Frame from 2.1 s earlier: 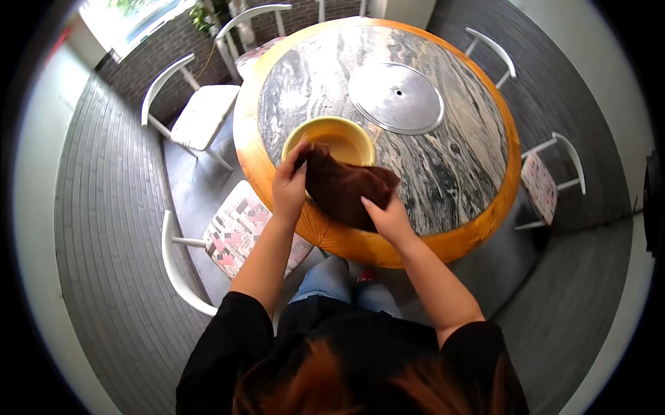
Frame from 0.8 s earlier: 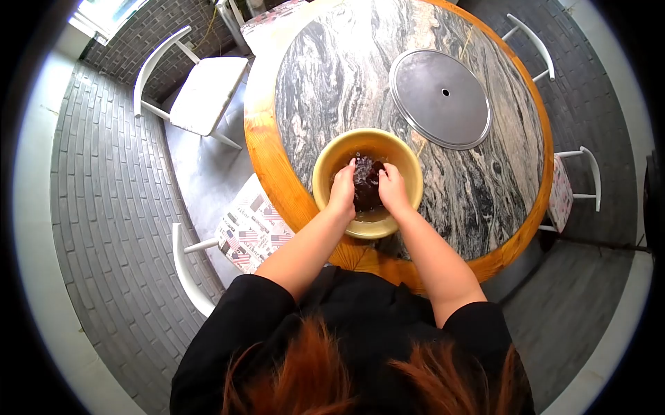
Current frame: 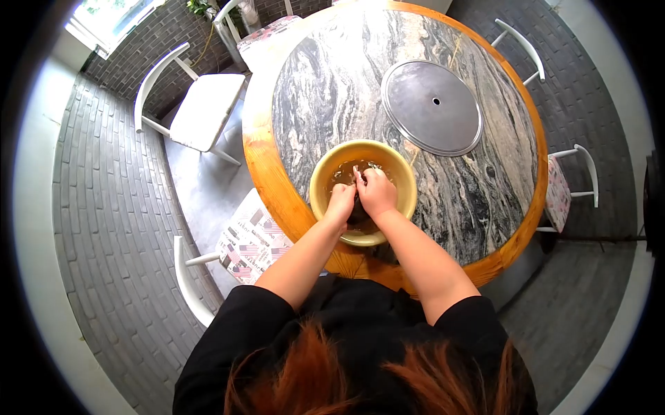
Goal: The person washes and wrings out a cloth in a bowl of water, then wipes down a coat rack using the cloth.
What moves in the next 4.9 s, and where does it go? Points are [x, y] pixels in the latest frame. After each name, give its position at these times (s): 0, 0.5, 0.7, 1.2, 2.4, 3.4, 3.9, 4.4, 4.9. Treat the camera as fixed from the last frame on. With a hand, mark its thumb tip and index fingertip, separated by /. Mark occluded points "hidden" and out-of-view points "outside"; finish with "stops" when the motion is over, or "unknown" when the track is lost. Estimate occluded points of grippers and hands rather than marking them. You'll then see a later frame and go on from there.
brown cloth: [357, 205] [354, 196] [352, 201] [361, 205] [357, 205] [384, 195] [374, 199] [366, 196] [358, 197]
left hand: [352, 185]/[356, 186] [346, 171]/[353, 175] [349, 166]/[359, 174] [357, 182]/[352, 182] [358, 181]/[358, 184] [356, 205]/[360, 187] [372, 212]/[385, 160] [378, 186]/[380, 182] [365, 168]/[367, 182]
right hand: [356, 174]/[364, 180] [354, 177]/[365, 177] [342, 186]/[348, 184] [363, 180]/[369, 185] [356, 184]/[364, 188] [404, 170]/[402, 171] [351, 212]/[358, 182] [347, 213]/[343, 196] [346, 202]/[345, 190]

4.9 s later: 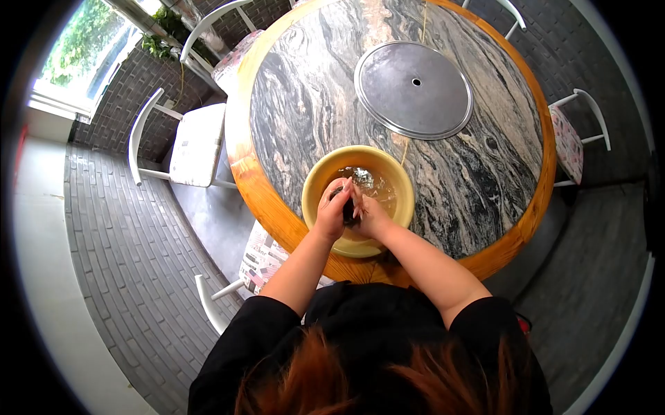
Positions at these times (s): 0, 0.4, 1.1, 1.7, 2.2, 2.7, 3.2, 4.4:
brown cloth: [349, 211] [353, 203] [354, 219] [345, 214] [368, 220] [368, 219] [355, 211] [441, 225]
left hand: [346, 183]/[352, 195] [366, 197]/[359, 195] [372, 213]/[370, 218] [358, 206]/[357, 212] [383, 217]/[377, 215] [378, 206]/[371, 215] [352, 188]/[355, 202] [432, 226]/[410, 189]
right hand: [342, 215]/[338, 204] [343, 218]/[340, 206] [346, 209]/[341, 209] [341, 218]/[342, 206] [342, 215]/[340, 199] [340, 219]/[339, 203] [341, 216]/[342, 192] [470, 218]/[465, 202]

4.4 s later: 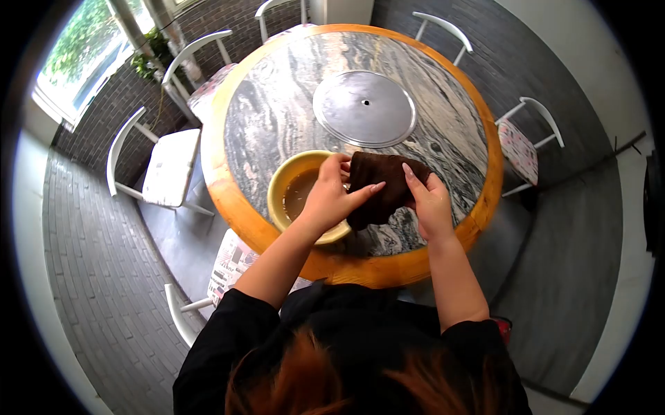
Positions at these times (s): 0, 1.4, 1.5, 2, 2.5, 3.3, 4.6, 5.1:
brown cloth: [382, 185] [464, 209] [458, 208] [457, 193] [443, 215] [414, 139] [447, 217] [463, 179]
left hand: [375, 186]/[354, 163] [460, 226]/[467, 219] [458, 226]/[464, 220] [409, 217]/[412, 204] [403, 218]/[394, 205] [415, 145]/[411, 131] [448, 228]/[443, 210] [467, 189]/[459, 174]
right hand: [403, 172]/[399, 164] [470, 230]/[478, 223] [468, 227]/[475, 219] [507, 188]/[503, 182] [474, 204]/[477, 192] [417, 143]/[412, 130] [451, 224]/[447, 210] [468, 184]/[461, 171]

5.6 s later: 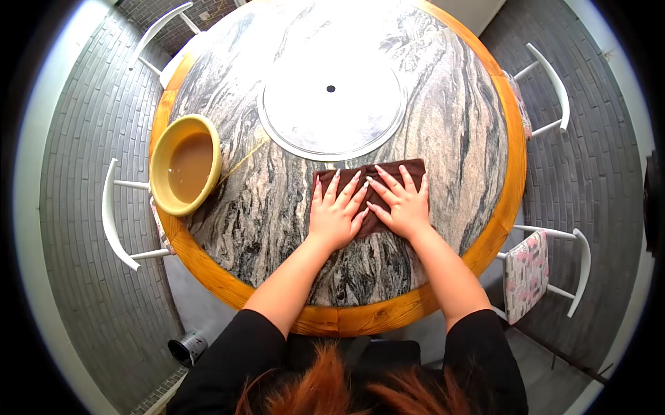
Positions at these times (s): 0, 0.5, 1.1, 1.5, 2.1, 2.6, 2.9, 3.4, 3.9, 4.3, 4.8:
brown cloth: [369, 197] [367, 191] [307, 283] [247, 287] [231, 259] [261, 212] [281, 185] [281, 188] [254, 223] [241, 258] [238, 271]
left hand: [364, 211]/[365, 184] [359, 203]/[362, 178] [295, 295]/[300, 275] [238, 288]/[238, 270] [229, 262]/[229, 243] [257, 211]/[266, 193] [282, 183]/[291, 161] [282, 187]/[290, 165] [255, 224]/[261, 203] [241, 258]/[244, 239] [238, 271]/[242, 253]
right hand: [372, 206]/[371, 180] [369, 200]/[372, 175] [307, 295]/[313, 275] [248, 294]/[252, 275] [234, 274]/[236, 252] [258, 228]/[268, 208] [284, 200]/[293, 181] [282, 202]/[294, 183] [259, 236]/[268, 217] [246, 268]/[252, 251] [240, 281]/[247, 264]

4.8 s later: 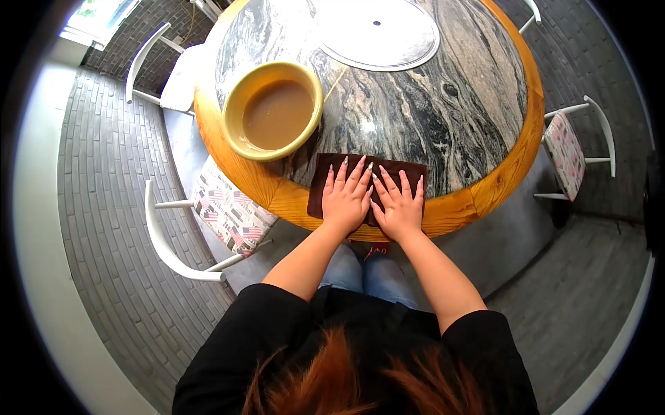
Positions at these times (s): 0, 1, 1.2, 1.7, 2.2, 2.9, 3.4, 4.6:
brown cloth: [369, 191] [378, 91] [379, 92] [372, 129] [384, 184] [401, 187] [459, 173] [454, 116]
left hand: [369, 191]/[369, 168] [380, 89]/[380, 68] [381, 88]/[380, 69] [374, 127]/[371, 105] [386, 183]/[377, 161] [404, 188]/[393, 167] [462, 175]/[452, 152] [457, 117]/[445, 96]
right hand: [374, 202]/[376, 178] [386, 100]/[386, 80] [384, 100]/[388, 83] [378, 139]/[382, 118] [393, 193]/[392, 171] [411, 200]/[408, 176] [470, 183]/[466, 161] [463, 123]/[453, 103]

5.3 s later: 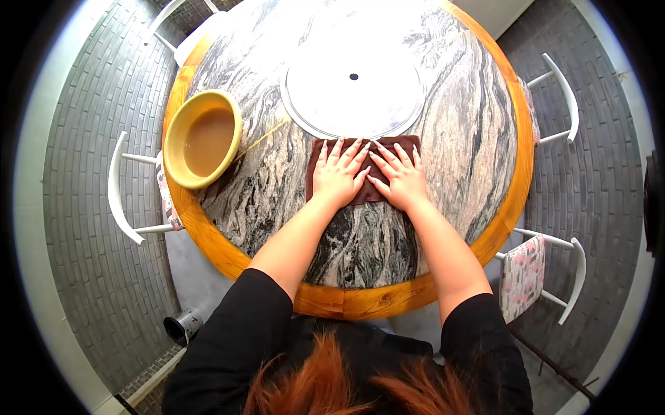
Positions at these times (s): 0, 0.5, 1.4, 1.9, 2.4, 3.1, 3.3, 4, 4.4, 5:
brown cloth: [365, 170] [363, 202] [361, 280] [360, 277] [373, 235] [385, 174] [384, 170] [401, 205] [412, 246] [420, 268]
left hand: [367, 170]/[366, 145] [363, 206]/[361, 179] unknown
right hand: [372, 178]/[374, 153] [370, 213]/[374, 188] [366, 292]/[369, 270] [367, 287]/[370, 266] [380, 245]/[384, 222] [395, 182]/[389, 155] [392, 177]/[387, 151] [409, 214]/[404, 189] [420, 254]/[417, 232] [429, 275]/[427, 256]

